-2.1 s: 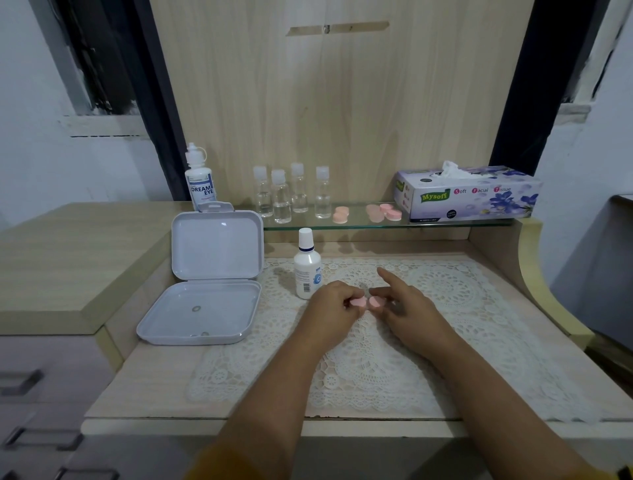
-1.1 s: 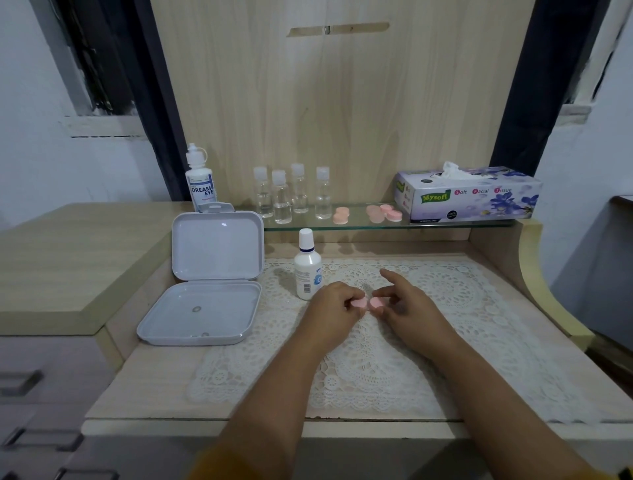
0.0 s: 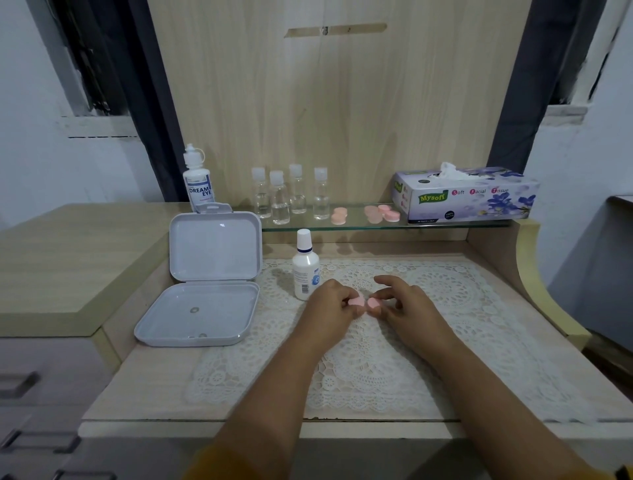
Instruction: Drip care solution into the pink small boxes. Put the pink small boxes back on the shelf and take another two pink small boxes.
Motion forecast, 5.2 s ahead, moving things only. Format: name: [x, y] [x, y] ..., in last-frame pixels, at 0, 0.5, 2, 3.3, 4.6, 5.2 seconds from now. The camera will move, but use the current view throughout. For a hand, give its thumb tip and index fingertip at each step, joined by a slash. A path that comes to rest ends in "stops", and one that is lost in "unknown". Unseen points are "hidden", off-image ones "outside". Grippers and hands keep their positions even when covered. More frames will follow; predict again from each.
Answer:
pink contact lens case: [365, 303] [365, 303] [358, 211] stops
clear contact lens case base: [373, 216] [373, 216] hidden hidden [371, 291] [363, 307]
translucent pink lens case cap: [371, 210] [371, 210] hidden hidden [361, 286] [356, 306]
translucent pink lens case cap: [375, 217] [375, 217] hidden hidden [380, 290] [370, 306]
left hand: [363, 302]/[361, 293] [362, 303]/[361, 294] [339, 293]/[337, 305] [340, 291]/[339, 304] [330, 286]/[338, 294] [361, 299]/[361, 288]
right hand: [369, 304]/[371, 275] [369, 304]/[371, 282] [358, 214]/[369, 212] [368, 213]/[383, 217] [378, 294]/[376, 283] [366, 307]/[364, 294]

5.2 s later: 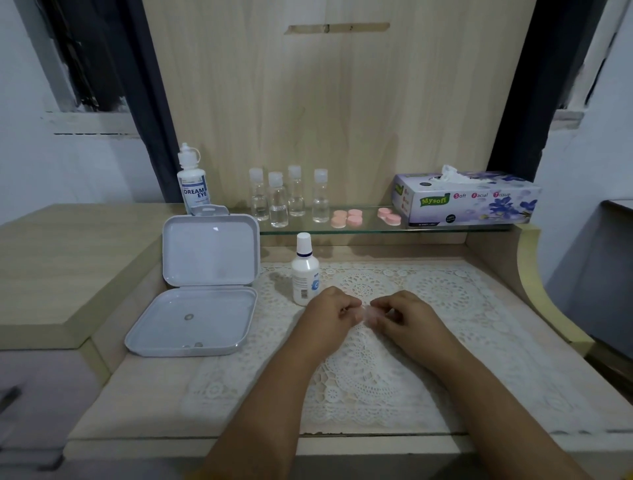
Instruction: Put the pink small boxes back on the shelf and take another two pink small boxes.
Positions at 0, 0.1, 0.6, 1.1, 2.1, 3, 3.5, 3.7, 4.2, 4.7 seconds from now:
translucent pink lens case cap: [358, 313] [357, 314] [357, 311] [359, 312] [357, 312] [358, 311] [358, 311] [354, 298] [348, 295] [356, 297]
left hand: [363, 306]/[362, 293] [360, 305]/[362, 294] [359, 310]/[365, 290] [364, 310]/[363, 302] [368, 319]/[359, 298] [364, 312]/[361, 303] [363, 308]/[360, 304] [356, 298]/[357, 294] [346, 291]/[349, 289] [347, 292]/[351, 276]

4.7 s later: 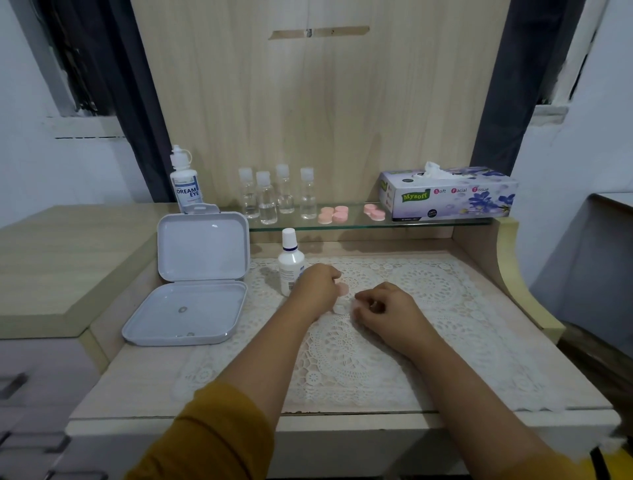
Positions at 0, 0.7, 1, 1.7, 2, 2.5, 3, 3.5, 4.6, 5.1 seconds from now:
translucent pink lens case cap: [360, 305] [358, 304] [359, 305] [357, 307] [356, 307] [359, 304] [356, 305] [355, 307] [358, 292] [356, 292]
left hand: [332, 284]/[338, 269] [345, 306]/[338, 291] [346, 307]/[341, 296] [343, 306]/[340, 295] [344, 306]/[340, 296] [344, 306]/[341, 297] [344, 306]/[340, 297] [342, 307]/[338, 297] [345, 307]/[337, 293] [341, 305]/[335, 288]
right hand: [358, 302]/[353, 292] [354, 302]/[352, 292] [350, 304]/[357, 298] [343, 310]/[353, 287] [352, 304]/[353, 293] [345, 305]/[358, 292] [352, 302]/[355, 293] [359, 299]/[355, 292] [364, 288]/[357, 274] [373, 293]/[367, 289]

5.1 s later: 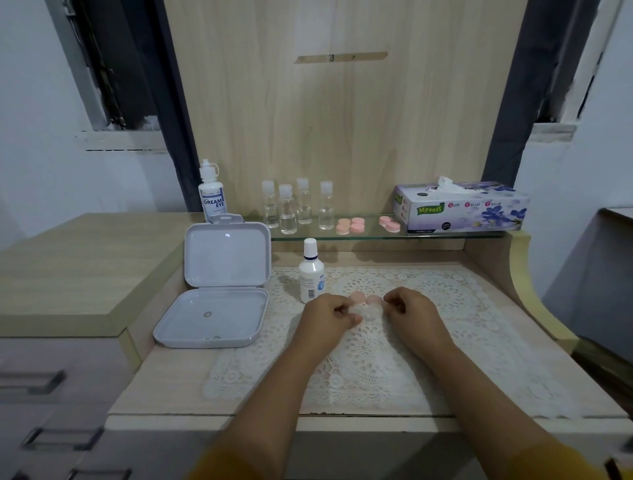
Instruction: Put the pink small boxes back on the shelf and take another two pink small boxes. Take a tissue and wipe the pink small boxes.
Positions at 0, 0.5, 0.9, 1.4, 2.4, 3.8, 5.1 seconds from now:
clear contact lens case base: [359, 312] [330, 297] [249, 284] [246, 298] [304, 287] hidden hidden
left hand: [360, 313]/[353, 297] [332, 302]/[326, 289] [250, 287]/[244, 274] [229, 304]/[246, 289] [304, 289]/[299, 285] [406, 243]/[401, 230] [421, 206]/[430, 197]
right hand: [390, 301]/[384, 298] [384, 300]/[379, 298] [385, 301]/[381, 298] [385, 302]/[381, 300] [393, 302]/[384, 295] [440, 216]/[432, 223] [483, 148]/[483, 151]

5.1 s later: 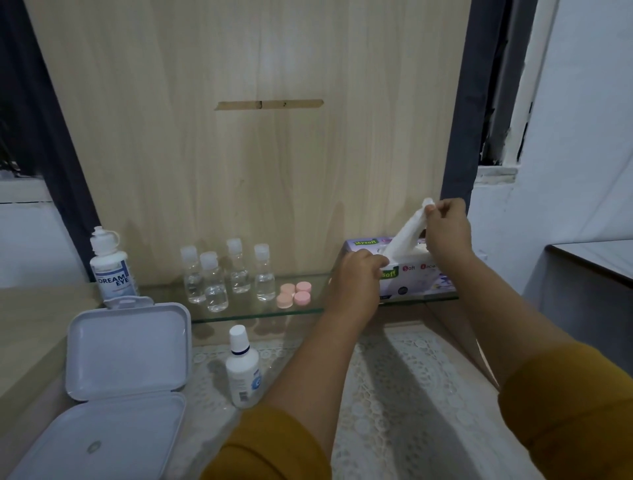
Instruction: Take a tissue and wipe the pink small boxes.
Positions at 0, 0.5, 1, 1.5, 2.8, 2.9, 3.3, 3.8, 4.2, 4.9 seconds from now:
white tissue: [408, 234] [420, 237] [323, 371] [296, 458] [282, 406] [286, 407] [306, 417] [303, 415] [305, 421] [307, 414]
left hand: [373, 271]/[382, 258] [382, 269]/[382, 264] [323, 367]/[333, 352] [299, 426]/[304, 413] [271, 410]/[288, 386] [281, 419]/[293, 398] [296, 422]/[306, 405] [306, 420]/[308, 427] [295, 412]/[303, 405] [302, 418]/[297, 416]
right hand: [434, 203]/[434, 205] [462, 207]/[464, 209] [343, 353]/[347, 353] [313, 437]/[314, 408] [314, 438]/[311, 414] [314, 438]/[311, 413] [311, 439]/[309, 414] [312, 439]/[309, 416] [311, 439]/[309, 412] [307, 437]/[308, 413]

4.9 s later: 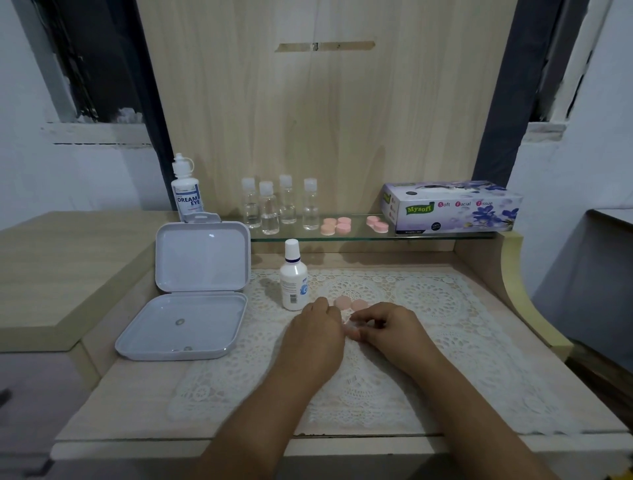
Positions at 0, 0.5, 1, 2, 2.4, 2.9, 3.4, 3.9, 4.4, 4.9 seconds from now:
white tissue: [345, 317] [344, 318] [339, 319] [346, 321] [323, 306] [337, 309] [382, 289] [351, 319] [369, 305] [387, 291]
left hand: [343, 315]/[338, 316] [341, 309]/[340, 311] [341, 318]/[344, 323] [342, 323]/[341, 317] [320, 302]/[328, 289] [343, 310]/[336, 305] [341, 316]/[344, 297] [342, 319]/[340, 303] [340, 319]/[339, 309] [344, 321]/[339, 309]
right hand: [346, 328]/[347, 314] [349, 331]/[348, 313] [350, 331]/[347, 314] [348, 330]/[346, 314] [350, 330]/[351, 308] [356, 306]/[352, 308] [383, 291]/[383, 296] [349, 330]/[348, 333] [351, 324]/[353, 320] [382, 303]/[377, 281]

